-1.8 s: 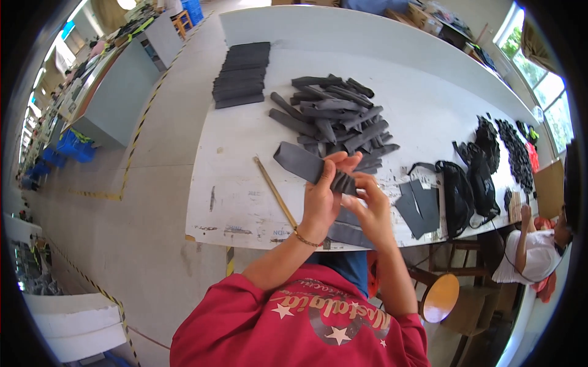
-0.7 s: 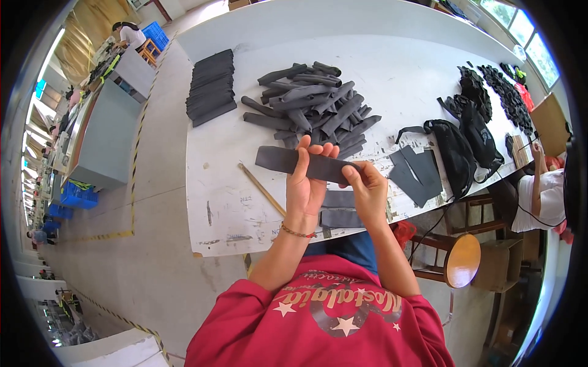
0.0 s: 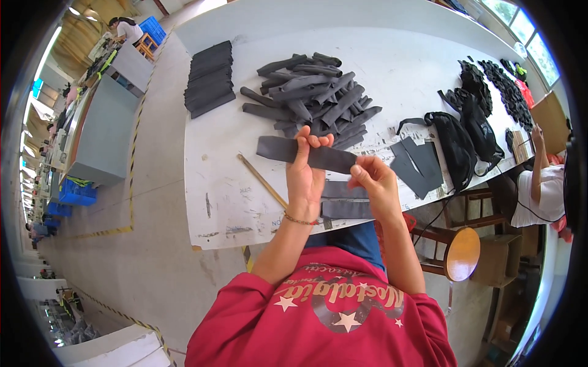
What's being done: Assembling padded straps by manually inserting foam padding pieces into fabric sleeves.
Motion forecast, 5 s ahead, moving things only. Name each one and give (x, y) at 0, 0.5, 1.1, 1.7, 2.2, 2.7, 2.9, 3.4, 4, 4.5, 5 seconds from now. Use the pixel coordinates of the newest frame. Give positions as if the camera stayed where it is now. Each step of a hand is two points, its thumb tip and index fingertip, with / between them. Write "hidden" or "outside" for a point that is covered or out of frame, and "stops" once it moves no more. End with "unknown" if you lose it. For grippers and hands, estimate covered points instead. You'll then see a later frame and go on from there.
gray fabric sleeve: (308, 154) (354, 208) (345, 209) stops
gray fabric sleeve: hidden (299, 147) (299, 147) (317, 164) (314, 156) (322, 158) (315, 152) (302, 148) (309, 140) (301, 137) (302, 146)
dark foam padding strip: hidden hidden (400, 166) (401, 167) (367, 186) (381, 185) (375, 181) (354, 179) (358, 180) (345, 174) (343, 173)
left hand: (299, 138)/(308, 129) (326, 196)/(325, 189) (295, 149)/(292, 152) (311, 159)/(315, 154) (318, 154)/(312, 146) (325, 156)/(321, 146) (328, 155)/(317, 141) (324, 149)/(334, 144) (337, 148)/(343, 144) (333, 138)/(343, 146) (308, 131)/(322, 140)
right hand: (355, 163)/(354, 167) (383, 200)/(386, 202) (402, 174)/(406, 164) (416, 171)/(411, 157) (364, 196)/(370, 173) (361, 184)/(361, 171) (354, 182)/(358, 161) (337, 174)/(342, 162) (336, 169)/(340, 162) (337, 172)/(342, 160) (342, 180)/(345, 175)

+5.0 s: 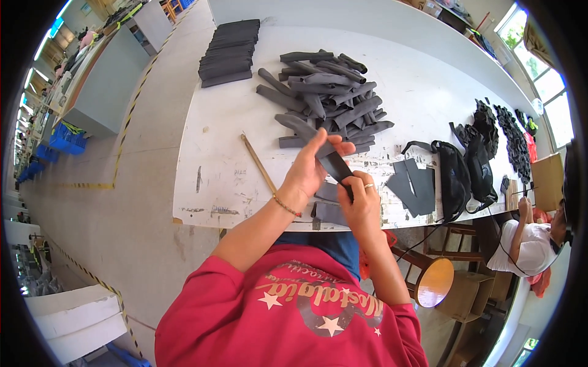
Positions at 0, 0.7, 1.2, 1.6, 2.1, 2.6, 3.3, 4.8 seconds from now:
gray fabric sleeve: (314, 143) (303, 134) (310, 141) (309, 144) (309, 147) (306, 141) (328, 162) (320, 166)
left hand: (322, 130)/(333, 142) (325, 142)/(341, 149) (326, 139)/(342, 142) (328, 146)/(344, 147) (328, 148)/(345, 148) (311, 133)/(332, 129) (314, 153)/(321, 146) (329, 154)/(344, 152)
right hand: (343, 186)/(348, 181) (339, 186)/(343, 173) (343, 189)/(347, 180) (346, 187)/(349, 181) (344, 186)/(347, 182) (369, 169)/(359, 163) (366, 179)/(366, 179) (356, 180)/(352, 183)

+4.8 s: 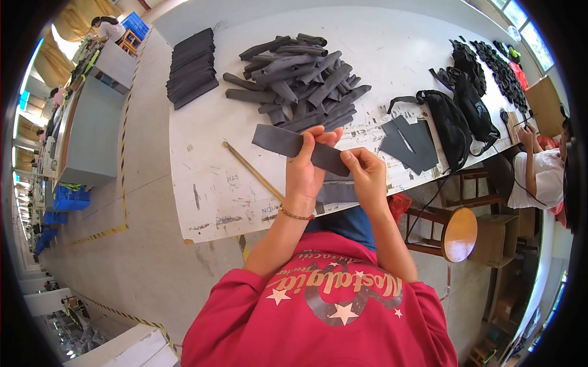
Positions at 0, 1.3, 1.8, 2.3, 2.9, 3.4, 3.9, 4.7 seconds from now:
gray fabric sleeve: (301, 150) (334, 194) stops
gray fabric sleeve: hidden (288, 129) (286, 133) (292, 132) (298, 133) (290, 124) (286, 126) (275, 120)
dark foam padding strip: (395, 150) (393, 148) (359, 152) (357, 169) (364, 164) (342, 165) (333, 164) (330, 148)
left hand: (307, 135)/(322, 129) (279, 134)/(276, 132) (290, 133)/(289, 131) (295, 125)/(296, 126) (306, 130)/(304, 129) (323, 136)/(331, 132) (309, 125)/(321, 128) (277, 108)/(291, 100)
right hand: (343, 153)/(341, 157) (400, 161)/(398, 154) (353, 164)/(365, 155) (344, 174)/(342, 156) (342, 164)/(341, 143) (330, 168)/(334, 152) (321, 164)/(323, 149) (342, 165)/(346, 158)

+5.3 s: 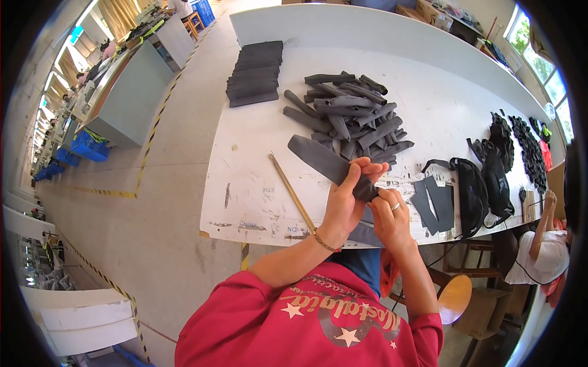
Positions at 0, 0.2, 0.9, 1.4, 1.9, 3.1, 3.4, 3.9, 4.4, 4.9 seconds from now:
gray fabric sleeve: (331, 164) (331, 166) (332, 164) (362, 172) (362, 185) (383, 207) stops
gray fabric sleeve: (306, 119) (306, 119) (306, 119) (306, 119) (306, 119) (306, 119) (303, 117) (326, 140) (340, 155) (346, 160)
dark foam padding strip: hidden hidden hidden hidden (427, 210) (418, 206) (415, 207) (377, 191) (389, 200) (403, 201)
left hand: (353, 166)/(367, 161) (355, 169)/(368, 165) (340, 158)/(358, 152) (345, 167)/(361, 157) (323, 165)/(328, 161) (299, 121)/(298, 127) (299, 114)/(298, 119) (316, 141)/(324, 141) (341, 156)/(347, 152) (352, 166)/(353, 156)
right hand: (371, 205)/(376, 202) (370, 204)/(374, 201) (363, 187)/(366, 187) (375, 188)/(374, 189) (380, 198)/(383, 196) (418, 220)/(422, 213) (417, 220)/(417, 216) (363, 199)/(374, 192) (375, 205)/(382, 185) (379, 196)/(382, 182)

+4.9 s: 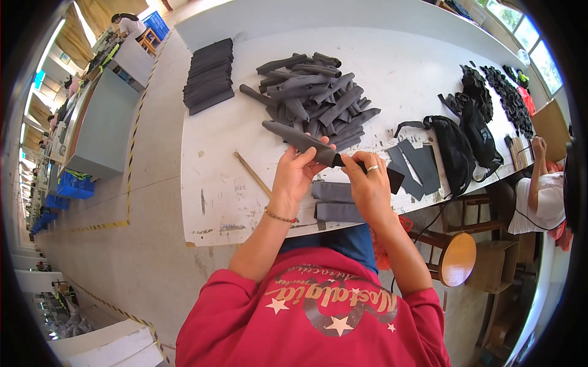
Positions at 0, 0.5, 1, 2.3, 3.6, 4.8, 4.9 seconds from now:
gray fabric sleeve: (300, 142) (290, 138) (267, 131) (261, 158) (252, 167) (266, 153) (277, 155)
dark foam padding strip: (371, 172) (365, 176) (337, 178) hidden hidden hidden hidden
left hand: (313, 146)/(313, 136) (308, 146)/(300, 126) (316, 146)/(328, 139) (303, 155)/(321, 149) (291, 151)/(308, 147) (267, 143)/(285, 132) (274, 145)/(289, 134)
right hand: (347, 171)/(346, 156) (341, 177)/(344, 155) (330, 184)/(338, 159) (336, 187)/(336, 182) (330, 194)/(329, 189) (353, 161)/(352, 146) (331, 161)/(328, 156)

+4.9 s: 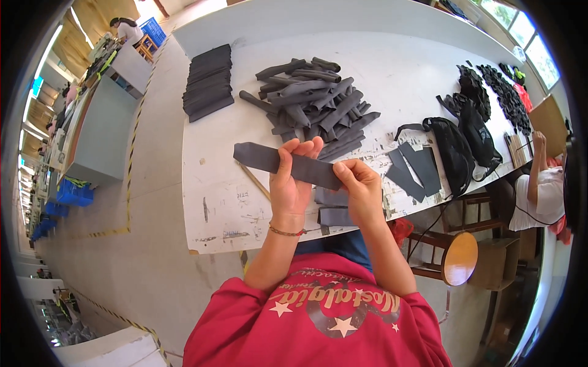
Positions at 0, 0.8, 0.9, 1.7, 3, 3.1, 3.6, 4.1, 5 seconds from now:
gray fabric sleeve: (289, 165) (354, 195) (357, 196) (353, 195) (353, 195) (353, 195) (353, 195) hidden hidden
gray fabric sleeve: hidden (337, 150) (337, 150) (345, 144) (305, 146) (307, 147) (313, 150) (293, 153) (288, 155)
dark foam padding strip: hidden (405, 184) (405, 184) (408, 180) (361, 186) (366, 184) (378, 177) (350, 188) (334, 186)
left hand: (279, 153)/(295, 142) (319, 179)/(316, 172) (298, 159)/(296, 155) (339, 149)/(331, 142) (308, 140)/(310, 140) (309, 140)/(314, 139) (315, 145)/(320, 142) (334, 152)/(344, 145) (323, 159)/(334, 167)
right hand: (336, 168)/(333, 163) (380, 192)/(383, 193) (380, 196)/(386, 191) (407, 190)/(406, 184) (350, 193)/(348, 176) (353, 188)/(352, 173) (363, 177)/(359, 164) (334, 181)/(341, 162) (334, 189)/(336, 183)

